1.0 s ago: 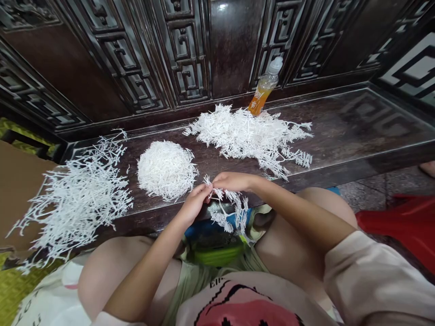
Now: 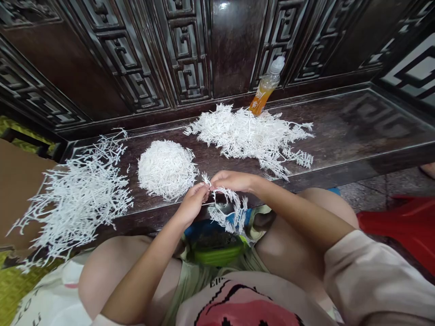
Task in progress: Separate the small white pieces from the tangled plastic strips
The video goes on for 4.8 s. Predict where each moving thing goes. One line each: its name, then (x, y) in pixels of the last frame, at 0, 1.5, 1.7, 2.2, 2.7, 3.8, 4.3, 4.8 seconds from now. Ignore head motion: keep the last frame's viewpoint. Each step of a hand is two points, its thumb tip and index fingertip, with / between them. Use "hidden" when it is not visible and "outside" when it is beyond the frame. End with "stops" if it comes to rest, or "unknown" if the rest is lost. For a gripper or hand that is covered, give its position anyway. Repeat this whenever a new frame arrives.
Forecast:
white fringed plastic strip: (229, 205) (220, 175) (219, 173) (217, 173) (216, 174) (214, 168) (213, 171) (214, 167)
left hand: (209, 185)/(208, 194) (203, 185)/(206, 187) (193, 177)/(197, 180) (169, 167)/(168, 172) (209, 181)/(206, 183) (165, 171)/(162, 169) (205, 182)/(204, 177) (168, 170)/(172, 177)
right hand: (211, 188)/(216, 193) (221, 186)/(223, 191) (220, 187)/(221, 191) (218, 187)/(218, 191) (216, 190)/(221, 195) (218, 176)/(220, 181) (211, 186)/(215, 191) (222, 180)/(229, 184)

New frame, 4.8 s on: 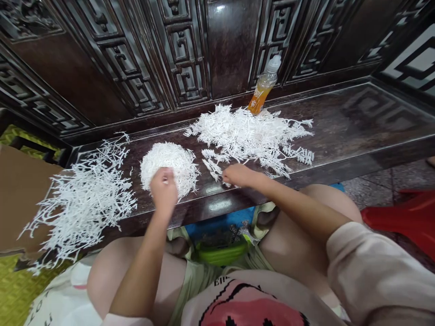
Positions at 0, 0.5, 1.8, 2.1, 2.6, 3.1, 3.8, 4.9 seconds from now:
left hand: (170, 171)/(174, 179) (172, 173)/(169, 171) (209, 183)/(212, 190) (209, 182)/(212, 189) (209, 182)/(212, 190) (207, 181)/(209, 185) (208, 188)/(208, 197) (210, 184)/(212, 187)
right hand: (223, 180)/(230, 184) (210, 180)/(209, 184) (209, 172)/(211, 177) (209, 169)/(209, 174) (210, 165)/(212, 171) (209, 180)/(213, 182) (214, 185)/(218, 187) (213, 182)/(218, 186)

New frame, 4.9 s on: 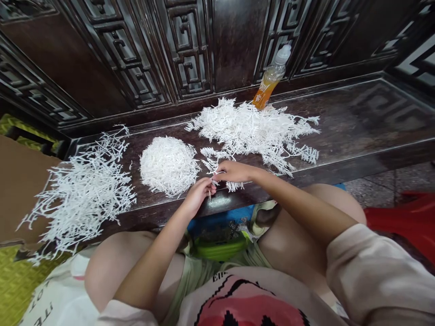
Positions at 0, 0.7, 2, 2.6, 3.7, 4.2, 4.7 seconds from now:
left hand: (211, 180)/(213, 183) (209, 181)/(210, 188) (209, 182)/(210, 188) (207, 182)/(207, 187) (203, 208)/(204, 207) (201, 208)/(204, 207) (201, 206)/(207, 205)
right hand: (214, 178)/(219, 183) (212, 180)/(218, 183) (212, 180)/(219, 183) (209, 175)/(214, 178) (219, 164)/(226, 167) (215, 176)/(223, 178) (218, 169)/(224, 174)

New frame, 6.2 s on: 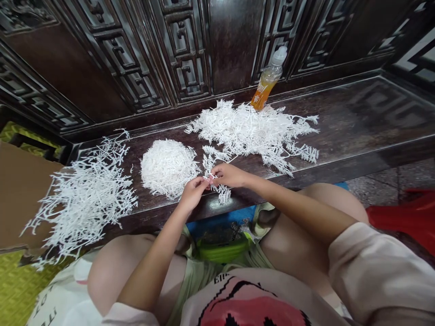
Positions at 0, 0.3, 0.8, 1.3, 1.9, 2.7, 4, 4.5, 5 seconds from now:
left hand: (210, 179)/(211, 184) (205, 176)/(207, 177) (211, 180)/(210, 182) (204, 181)/(206, 189) (209, 182)/(211, 186) (197, 180)/(201, 182) (209, 182)/(210, 186) (167, 171)/(168, 168) (217, 187)/(218, 188)
right hand: (210, 183)/(212, 183) (210, 179)/(213, 180) (209, 178)/(211, 181) (209, 181)/(209, 185) (212, 181)/(214, 186) (213, 173)/(214, 180) (214, 175)/(224, 177) (221, 160)/(223, 167) unknown

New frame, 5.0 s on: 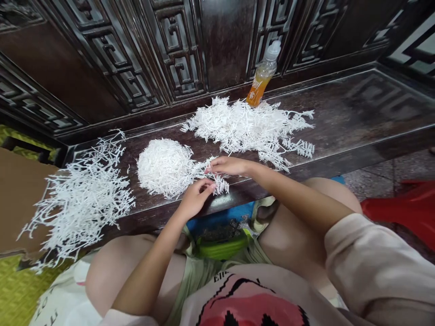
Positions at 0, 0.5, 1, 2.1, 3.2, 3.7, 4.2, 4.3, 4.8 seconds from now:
white fringed plastic strip: (211, 176) (212, 176) (230, 159) (213, 175) stops
left hand: (214, 184)/(215, 186) (217, 184)/(220, 193) (232, 207)/(231, 218) (218, 181)/(221, 192) (216, 179)/(220, 185) (207, 176)/(213, 183) (218, 182)/(220, 190) (218, 182)/(219, 192) (214, 182)/(217, 188)

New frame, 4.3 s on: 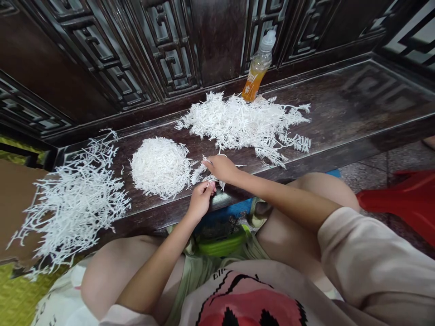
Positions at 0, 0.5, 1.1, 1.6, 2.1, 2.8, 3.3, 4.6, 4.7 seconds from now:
left hand: (214, 181)/(215, 191) (210, 180)/(213, 187) (207, 176)/(208, 184) (199, 173)/(202, 182) (201, 178)/(202, 184) (195, 181)/(192, 184) (211, 177)/(211, 184) (222, 182)/(222, 189) (220, 181)/(223, 187)

